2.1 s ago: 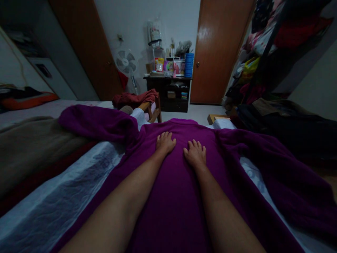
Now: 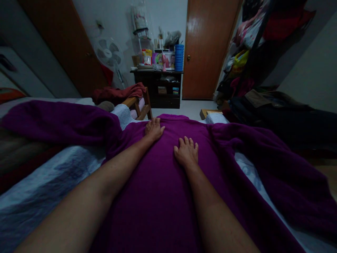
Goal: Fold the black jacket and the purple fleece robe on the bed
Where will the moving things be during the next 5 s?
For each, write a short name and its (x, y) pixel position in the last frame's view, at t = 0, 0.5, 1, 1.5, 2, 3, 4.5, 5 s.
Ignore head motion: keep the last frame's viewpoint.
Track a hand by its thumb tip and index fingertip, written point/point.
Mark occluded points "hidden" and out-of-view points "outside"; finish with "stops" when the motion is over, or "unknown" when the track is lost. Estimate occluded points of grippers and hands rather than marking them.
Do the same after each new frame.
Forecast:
left hand: (164, 126)/(160, 119) (174, 128)/(165, 121) (180, 129)/(177, 122) (171, 133)/(167, 126) (144, 132)/(145, 128) (163, 144)/(160, 136) (173, 191)/(168, 170) (176, 236)/(172, 199)
right hand: (176, 146)/(180, 139) (176, 146)/(180, 139) (178, 147)/(180, 139) (178, 147)/(180, 139) (178, 147)/(180, 139) (178, 147)/(180, 139) (188, 170)/(193, 157) (187, 206)/(191, 185)

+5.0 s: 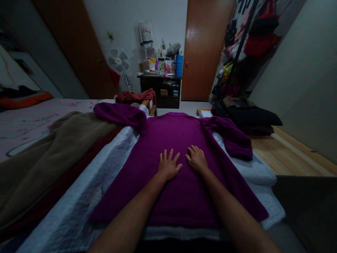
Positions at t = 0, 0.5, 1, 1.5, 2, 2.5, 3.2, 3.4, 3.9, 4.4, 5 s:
purple fleece robe: (174, 143) (174, 143) (174, 143) (174, 143) (174, 143) (172, 147) (173, 148) (174, 149) (178, 152) stops
left hand: (182, 165)/(179, 153) (179, 169)/(176, 159) (179, 173)/(176, 161) (179, 177)/(175, 163) (201, 178)/(197, 165) (203, 181)/(201, 168) (192, 168)/(195, 163) (193, 169)/(196, 164) (200, 178)/(201, 172) (199, 177)/(201, 172) (195, 143)/(200, 145)
right hand: (186, 155)/(188, 148) (187, 165)/(188, 156) (188, 176)/(189, 164) (200, 181)/(201, 169) (214, 178)/(211, 168) (233, 181)/(232, 172) (205, 189)/(197, 180) (200, 195)/(197, 189) (238, 160)/(237, 152) (244, 152)/(237, 146) (205, 161)/(198, 158)

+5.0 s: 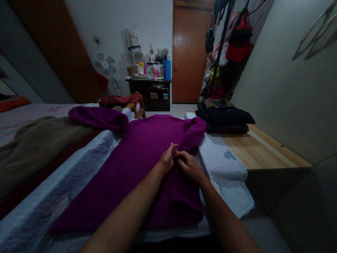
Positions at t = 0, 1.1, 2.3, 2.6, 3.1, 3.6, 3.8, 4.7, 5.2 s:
purple fleece robe: (157, 152) (152, 154) (149, 154) (151, 153) (153, 154) (151, 153) stops
left hand: (173, 143)/(179, 145) (174, 138)/(174, 135) (144, 138)/(137, 134) (161, 138)/(159, 137) (159, 124)/(158, 125) (173, 146)/(172, 145) (177, 151)/(175, 151) (172, 171)/(173, 157) (168, 183)/(171, 167)
right hand: (179, 160)/(174, 157) (171, 209)/(174, 182) (174, 201)/(166, 193) (182, 176)/(179, 172) (181, 174)/(184, 160) (175, 179)/(177, 163) (175, 183)/(176, 166) (177, 195)/(174, 181) (176, 202)/(174, 183)

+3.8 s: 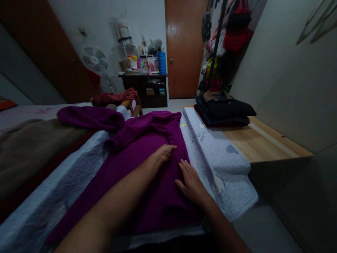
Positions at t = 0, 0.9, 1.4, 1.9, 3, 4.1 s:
purple fleece robe: (150, 151) (150, 151) (150, 151) (150, 151) (145, 155) (144, 156)
left hand: (177, 148)/(175, 149) (174, 170)/(174, 155) (170, 182)/(172, 165) (169, 210)/(175, 187) (159, 212)/(167, 212) (176, 187)/(179, 178)
right hand: (178, 181)/(178, 164) (180, 194)/(176, 180) (179, 201)/(177, 182) (190, 216)/(187, 192) (199, 216)/(192, 202) (183, 182)/(179, 170)

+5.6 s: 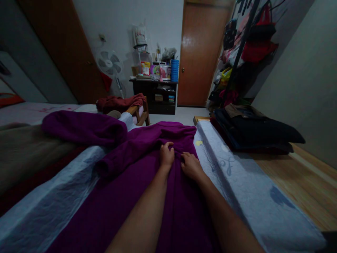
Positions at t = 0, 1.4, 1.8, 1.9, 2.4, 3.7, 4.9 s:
left hand: (172, 149)/(173, 144) (192, 131)/(190, 130) (189, 125)/(187, 125) (189, 127)/(187, 125) (192, 134)/(192, 134) (190, 136)/(190, 132) (180, 150)/(182, 144)
right hand: (182, 161)/(180, 156) (183, 152)/(183, 145) (183, 152)/(185, 143) (183, 153)/(184, 144) (183, 153)/(185, 144) (182, 154)/(188, 146) (182, 143)/(187, 138)

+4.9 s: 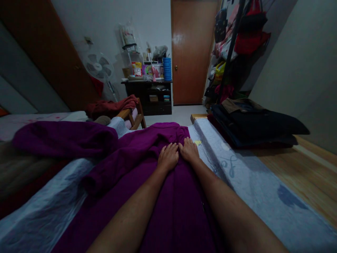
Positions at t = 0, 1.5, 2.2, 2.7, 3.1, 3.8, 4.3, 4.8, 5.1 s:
purple fleece robe: (153, 177) (147, 181) (147, 183) (151, 178) (147, 176) stops
left hand: (177, 153)/(179, 146) (123, 166)/(129, 154) (115, 142)/(115, 133) (164, 157)/(167, 155) (165, 160)/(168, 158) (175, 158)/(176, 157) (168, 160)/(172, 158) (165, 162)/(168, 159) (166, 161)/(164, 160)
right hand: (179, 144)/(185, 139) (175, 149)/(178, 142) (174, 151)/(178, 142) (176, 145)/(177, 141) (175, 137)/(175, 131) (172, 138)/(174, 131) (175, 136)/(177, 132) (173, 136)/(177, 130) (170, 137)/(177, 130)

